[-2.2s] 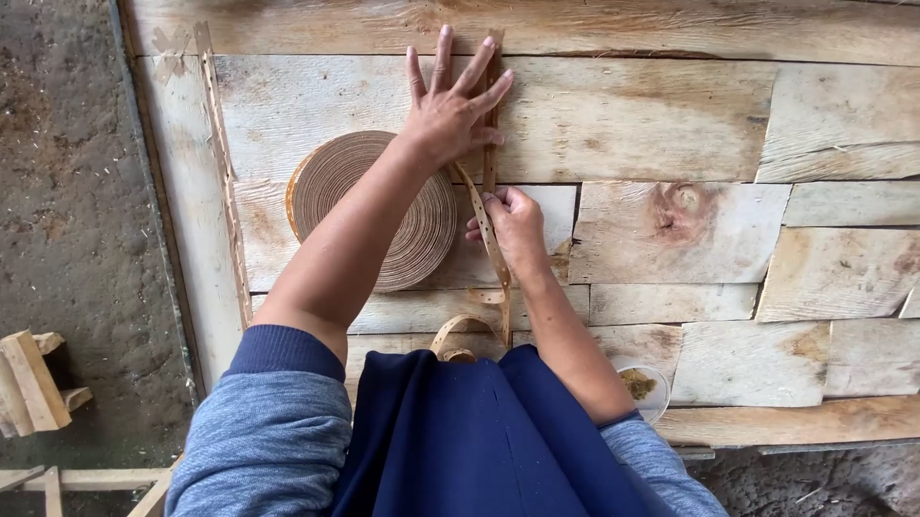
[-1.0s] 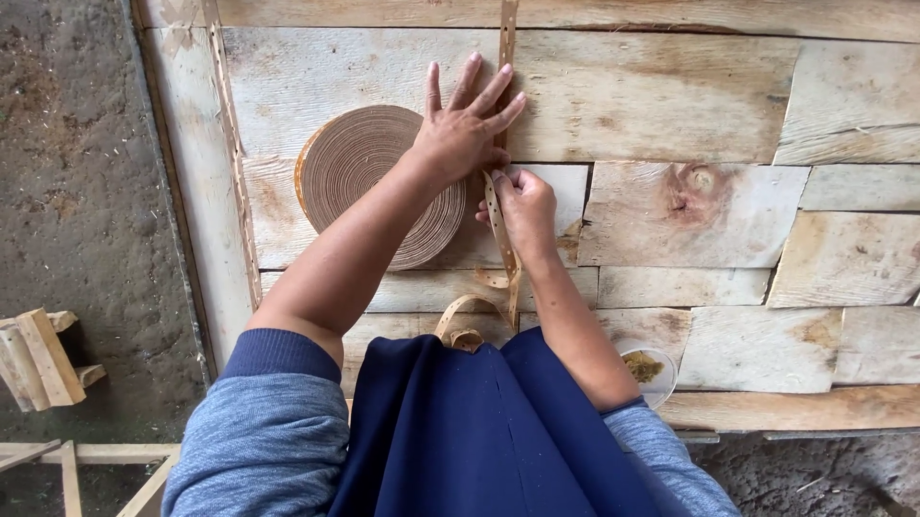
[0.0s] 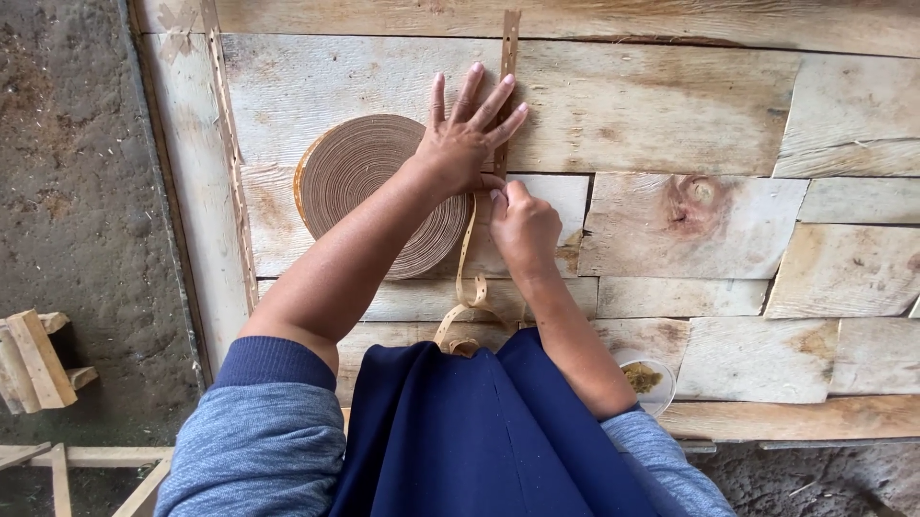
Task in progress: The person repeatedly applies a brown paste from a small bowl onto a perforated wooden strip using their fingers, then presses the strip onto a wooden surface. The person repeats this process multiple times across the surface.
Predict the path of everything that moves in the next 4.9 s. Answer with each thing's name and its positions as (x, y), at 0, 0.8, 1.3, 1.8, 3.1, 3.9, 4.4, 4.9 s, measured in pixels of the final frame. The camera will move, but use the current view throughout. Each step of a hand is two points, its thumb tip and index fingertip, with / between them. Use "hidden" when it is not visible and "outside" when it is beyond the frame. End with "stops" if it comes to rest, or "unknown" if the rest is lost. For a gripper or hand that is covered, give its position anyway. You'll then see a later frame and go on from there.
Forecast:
perforated brown tape strip: (500, 194) (533, 218) (523, 224) (531, 295) (695, 403) (686, 373) (622, 445) outside
small clear plastic bowl with brown paste: (645, 385) (645, 385) (645, 385) (645, 385) (645, 385) (634, 382) (628, 380) (686, 382)
left hand: (500, 187)/(528, 108) (508, 184)/(510, 83) (513, 193)/(503, 81) (490, 202)/(525, 94) (597, 450)/(584, 462) (602, 383)/(595, 393) outside outside
right hand: (497, 190)/(506, 202) (504, 47)/(569, 26) (509, 38)/outside (501, 162)/(544, 130) (781, 394)/(794, 368) (593, 420)/(617, 400) (602, 415)/(613, 383) (665, 421)/(666, 389)

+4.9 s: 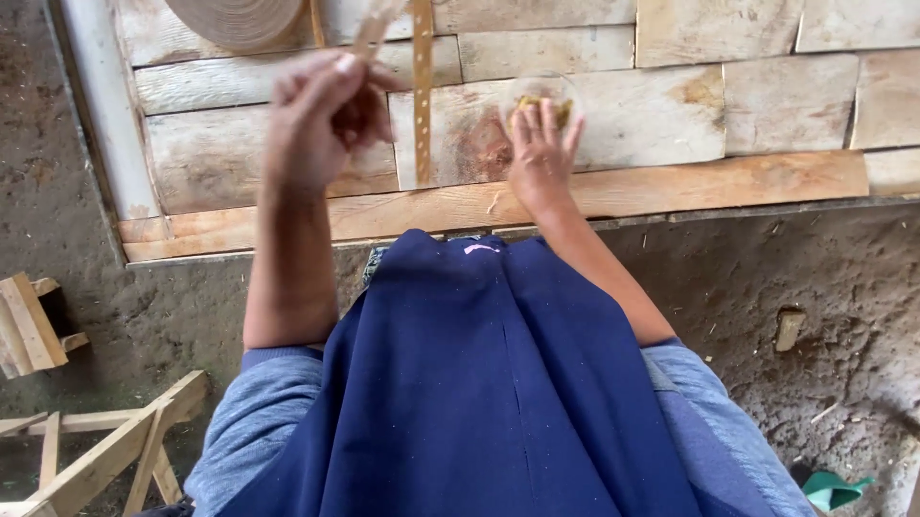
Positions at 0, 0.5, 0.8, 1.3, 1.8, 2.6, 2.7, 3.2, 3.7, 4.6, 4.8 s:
perforated brown tape strip: (421, 72) (394, 29) outside (425, 1) outside outside outside (425, 10) (425, 13) (427, 29) (428, 30)
left hand: (358, 62)/(399, 88) (432, 125)/(451, 99) (374, 14)/(446, 31) outside outside outside outside outside outside outside outside
right hand: (530, 157)/(517, 110) (393, 33)/(388, 27) (399, 9)/(404, 36) (434, 64)/(430, 80) (430, 72)/(426, 89) (430, 80)/(428, 94) stops

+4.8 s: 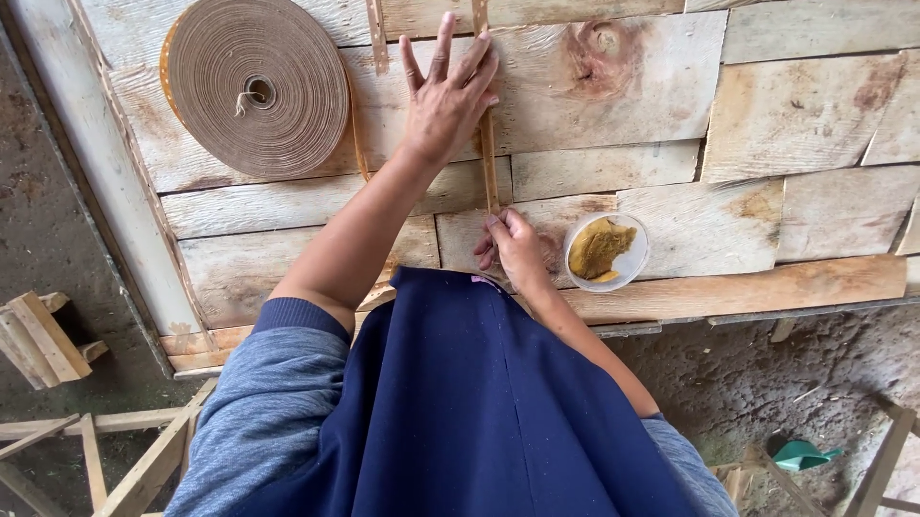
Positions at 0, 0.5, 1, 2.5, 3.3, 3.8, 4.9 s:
perforated brown tape strip: (489, 165) (490, 178) (492, 188) (483, 148) (497, 120) (484, 186) (468, 212)
left hand: (495, 97)/(499, 54) (494, 120)/(502, 92) (496, 154)/(500, 91) (502, 182)/(497, 93) (504, 176)/(498, 88) (495, 164)/(492, 113) (459, 179)/(480, 133)
right hand: (489, 219)/(487, 229) (489, 218)/(486, 230) (490, 218)/(485, 230) (476, 57)/(529, 23) (474, 12)/outside (475, 105)/(535, 51) (497, 170)/(527, 137)

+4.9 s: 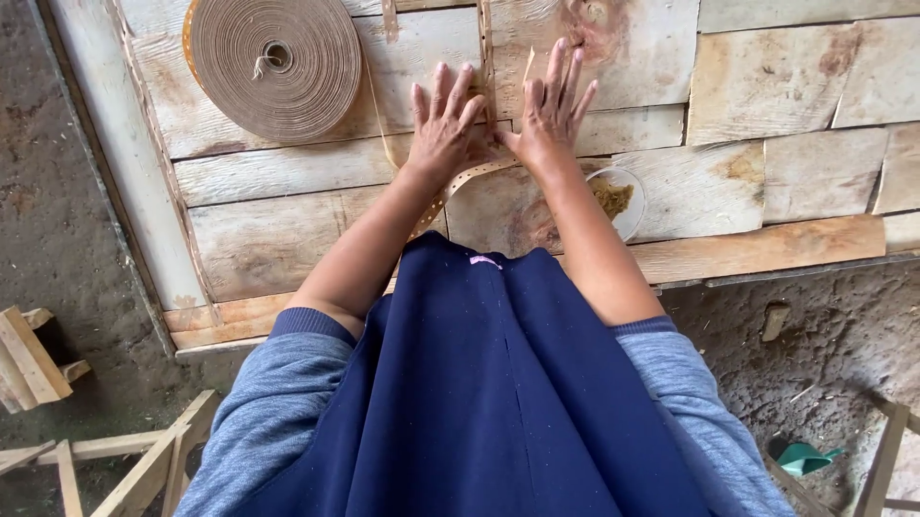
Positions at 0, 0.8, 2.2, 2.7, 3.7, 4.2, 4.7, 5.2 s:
perforated brown tape strip: (471, 174) (610, 187) (575, 241) (561, 248) (519, 172) (513, 165) (516, 163) (516, 179)
small clear plastic bowl with brown paste: (611, 203) (611, 203) (610, 198) (662, 191) (652, 194) stops
left hand: (462, 146)/(482, 98) (595, 204)/(592, 209) (597, 232)/(603, 259) (591, 237)/(606, 214) (513, 108)/(515, 104) (499, 93)/(494, 96) (496, 102)/(507, 91) (517, 128)/(521, 99)
right hand: (499, 133)/(527, 96) (640, 174)/(628, 161) (587, 237)/(582, 204) (622, 218)/(637, 181) (519, 198)/(515, 215) (514, 191)/(511, 206) stops

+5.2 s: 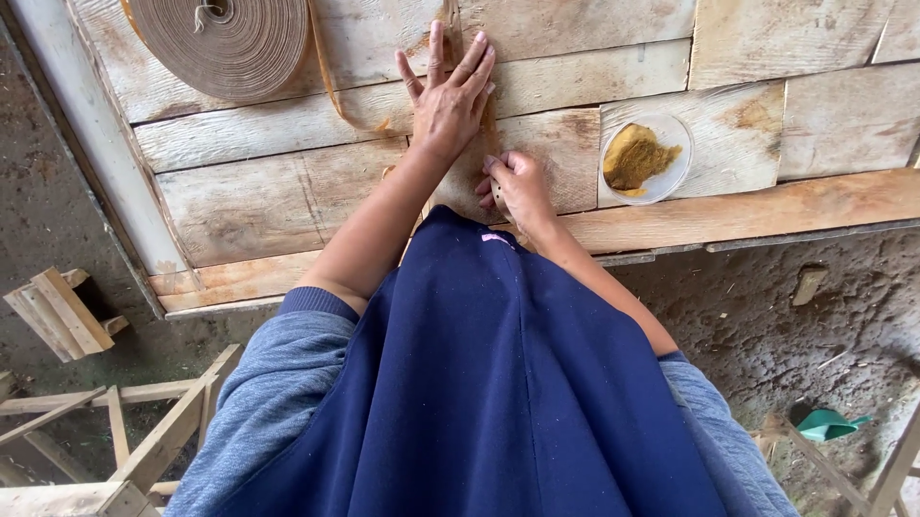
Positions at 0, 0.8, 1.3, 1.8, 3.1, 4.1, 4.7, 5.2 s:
perforated brown tape strip: (492, 144) (492, 154) (489, 167) (507, 160) (518, 194) (644, 188) (621, 189) (607, 178)
left hand: (491, 85)/(495, 51) (503, 131)/(493, 51) (500, 145)/(491, 51) (441, 118)/(486, 41) (498, 157)/(489, 42) (587, 214)/(574, 236) (605, 182)/(596, 211) (624, 173)/(620, 196)
right hand: (485, 157)/(487, 173) (484, 156)/(484, 172) (479, 155)/(478, 172) (500, 93)/(523, 96) (489, 132)/(528, 89) (715, 160)/(716, 153) (660, 205)/(644, 183) (601, 190)/(605, 156)

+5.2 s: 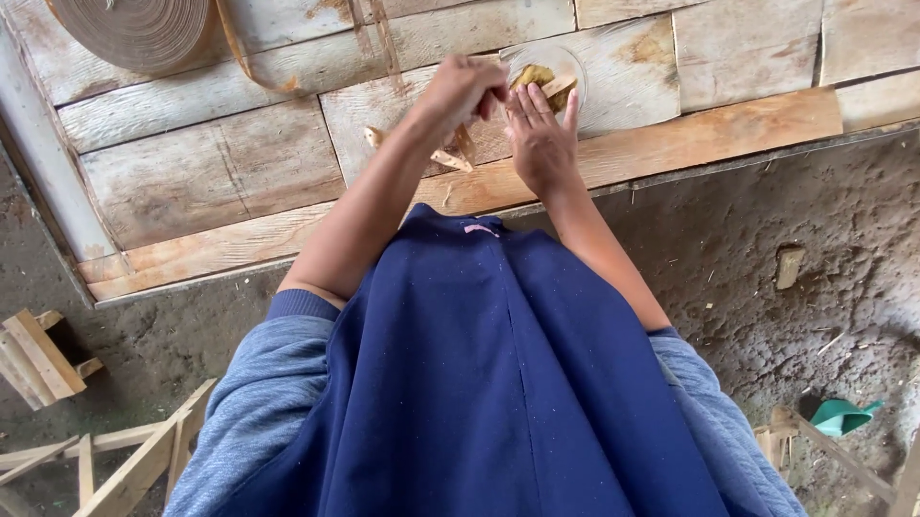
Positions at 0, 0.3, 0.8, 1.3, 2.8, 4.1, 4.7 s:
perforated brown tape strip: (503, 103) (398, 106) (428, 106) (488, 75) (491, 68) (265, 151) (337, 160)
small clear plastic bowl with brown paste: (543, 83) (544, 82) (491, 126) (491, 126) (554, 78) (435, 137) (435, 137)
left hand: (507, 84)/(503, 102) outside/(403, 41) (438, 131)/(428, 156) (472, 41)/(503, 28) (456, 28)/(462, 4) (296, 174)/(312, 147) (324, 137)/(359, 127)
right hand: (510, 128)/(508, 94) (498, 139)/(511, 90) (419, 81)/(413, 91) (504, 101)/(508, 116) (502, 112)/(503, 92) (273, 184)/(288, 200) (308, 180)/(308, 195)

